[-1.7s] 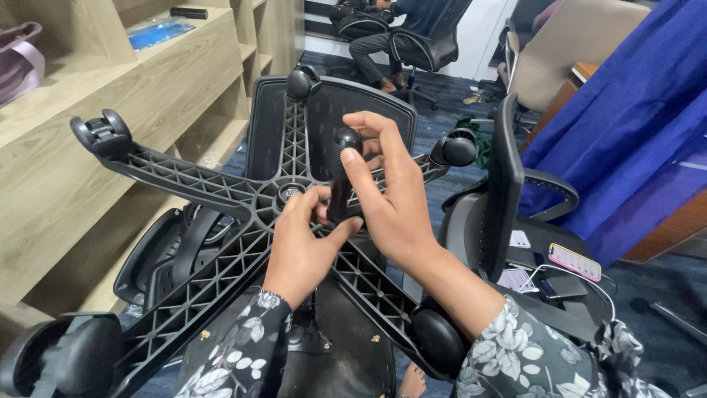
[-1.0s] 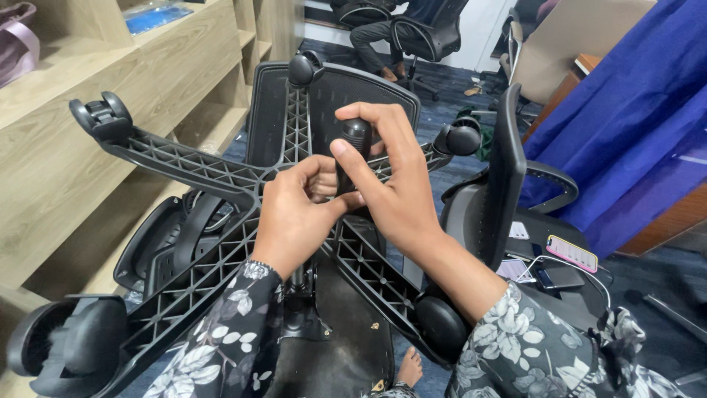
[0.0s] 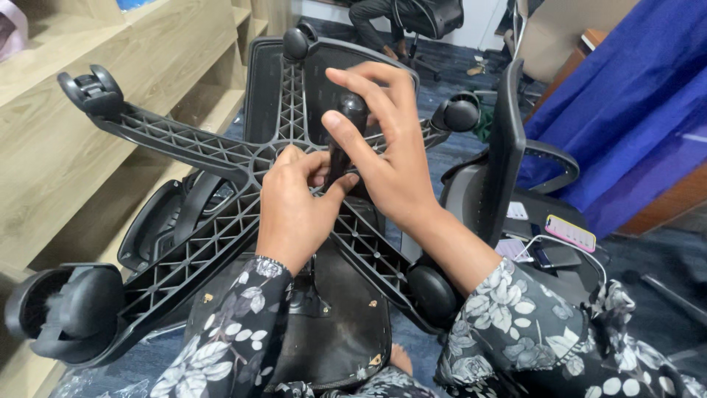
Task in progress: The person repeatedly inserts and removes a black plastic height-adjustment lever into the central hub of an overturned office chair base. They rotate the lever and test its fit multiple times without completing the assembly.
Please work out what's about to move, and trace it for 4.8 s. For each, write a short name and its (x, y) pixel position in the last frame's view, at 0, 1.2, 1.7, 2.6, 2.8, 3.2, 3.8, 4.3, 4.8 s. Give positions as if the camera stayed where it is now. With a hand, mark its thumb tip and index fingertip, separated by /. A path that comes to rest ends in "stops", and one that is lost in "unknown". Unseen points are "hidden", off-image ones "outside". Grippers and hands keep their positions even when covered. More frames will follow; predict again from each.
black screwdriver-like lever with rounded handle: (344, 142) (336, 153) (334, 151) (333, 153) (320, 147) (328, 141) (326, 130) stops
left hand: (352, 181)/(329, 173) (350, 187)/(320, 179) (342, 186)/(328, 152) (339, 195)/(317, 178) (332, 191)/(318, 153) (326, 186)/(316, 166) (325, 177)/(308, 166) (347, 169)/(315, 129) (336, 176)/(315, 162)
right hand: (333, 125)/(335, 76) (337, 126)/(322, 97) (322, 138)/(324, 106) (322, 148)/(326, 112) (334, 147)/(333, 98) (352, 139)/(335, 92) (351, 126)/(339, 78) (347, 106)/(326, 86) (350, 117)/(337, 86)

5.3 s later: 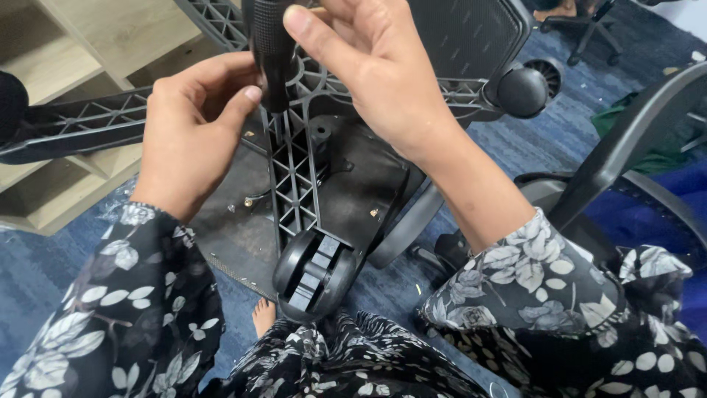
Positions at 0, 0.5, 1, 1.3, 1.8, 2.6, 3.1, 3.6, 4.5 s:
black screwdriver-like lever with rounded handle: (273, 53) (277, 64) (276, 67) (275, 56) (273, 35) (282, 28) (282, 25) (303, 59) (286, 20)
left hand: (260, 93)/(270, 60) (282, 106)/(273, 74) (284, 94)/(292, 60) (286, 99)/(275, 71) (284, 98)/(280, 65) (284, 89)/(280, 46) (292, 92)/(285, 35) (303, 110)/(288, 85) (300, 97)/(287, 63)

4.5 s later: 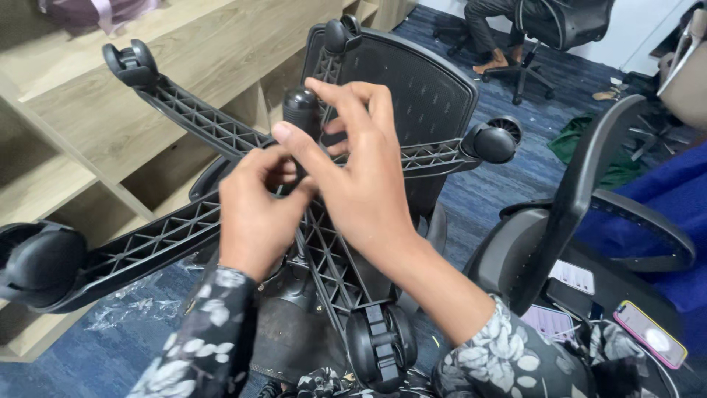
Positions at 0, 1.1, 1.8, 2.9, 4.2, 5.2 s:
black screwdriver-like lever with rounded handle: (302, 127) (303, 144) (306, 144) (320, 133) (324, 148) (301, 135)
left hand: (315, 180)/(300, 156) (306, 187)/(302, 145) (316, 186)/(304, 131) (320, 178)/(300, 97) (311, 144)/(309, 97) (312, 166)/(298, 131)
right hand: (291, 133)/(312, 86) (307, 121)/(285, 83) (306, 124)/(283, 93) (310, 115)/(305, 92) (321, 63)/(324, 53) (304, 109)/(294, 81)

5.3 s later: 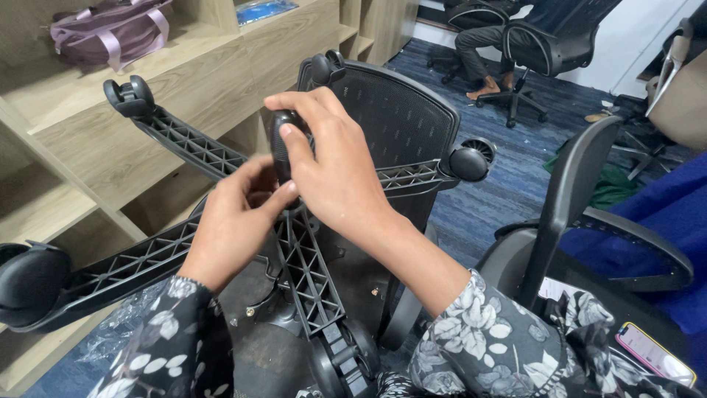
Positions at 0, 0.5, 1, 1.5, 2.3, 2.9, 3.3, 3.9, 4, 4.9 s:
black screwdriver-like lever with rounded handle: (285, 153) (298, 162) (289, 166) (294, 161) (279, 161) (276, 161) (287, 171) stops
left hand: (297, 191)/(290, 165) (307, 211)/(286, 199) (302, 212)/(299, 162) (302, 207)/(285, 189) (296, 203)/(280, 195) (289, 210)/(294, 186) (309, 213)/(281, 201) (299, 209)/(290, 191) (301, 209)/(284, 197) (291, 211)/(284, 193)
right hand: (289, 128)/(275, 102) (272, 134)/(271, 117) (286, 141)/(288, 131) (274, 144)/(285, 125) (257, 148)/(251, 129) (278, 135)/(250, 111) (263, 154)/(250, 122) (260, 156)/(258, 125) (259, 158)/(254, 132) (259, 161)/(258, 119)

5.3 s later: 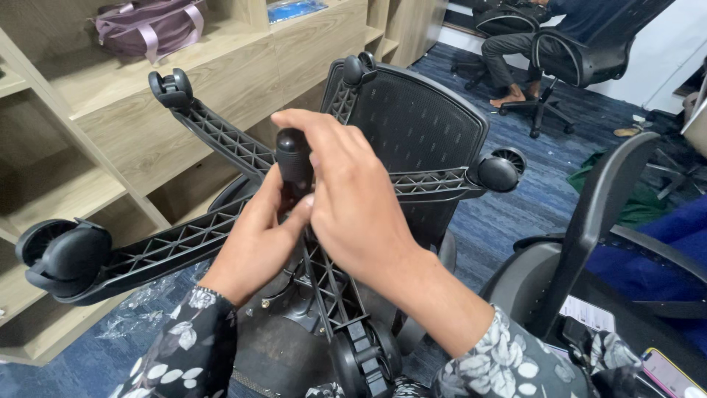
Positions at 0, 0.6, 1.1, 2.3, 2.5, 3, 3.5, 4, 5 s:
black screwdriver-like lever with rounded handle: (294, 169) (308, 172) (312, 165) (303, 160) (299, 162) (286, 176) (295, 171) (305, 165) (295, 166)
left hand: (313, 205)/(308, 158) (316, 207)/(308, 185) (311, 207)/(314, 163) (307, 201)/(306, 173) (301, 191)/(291, 183) (312, 216)/(307, 184) (305, 214)/(299, 194) (310, 209)/(310, 171) (297, 202)/(298, 173)
right hand: (314, 163)/(284, 120) (298, 160)/(290, 140) (294, 160)/(296, 119) (301, 161)/(307, 97) (293, 166)/(303, 106) (280, 183)/(280, 126) (295, 177)/(287, 127) (311, 158)/(301, 115) (297, 168)/(291, 122)

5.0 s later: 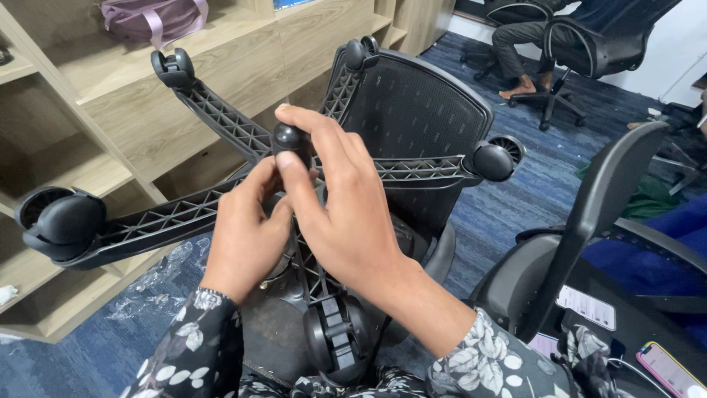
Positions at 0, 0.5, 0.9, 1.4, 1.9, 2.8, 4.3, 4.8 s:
black screwdriver-like lever with rounded handle: (289, 157) (290, 161) (294, 159) (299, 149) (298, 157) (307, 163) (308, 158) (303, 167)
left hand: (293, 194)/(295, 164) (301, 196)/(295, 166) (290, 195)/(283, 178) (302, 197)/(309, 172) (323, 203)/(305, 161) (325, 212)/(312, 169) (318, 203)/(302, 166) (308, 209)/(304, 186)
right hand: (289, 159)/(283, 112) (291, 157)/(279, 118) (278, 161)/(284, 123) (298, 148)/(294, 99) (306, 144)/(301, 100) (312, 141)/(302, 116) (307, 148)/(309, 102) (327, 165)/(296, 100)

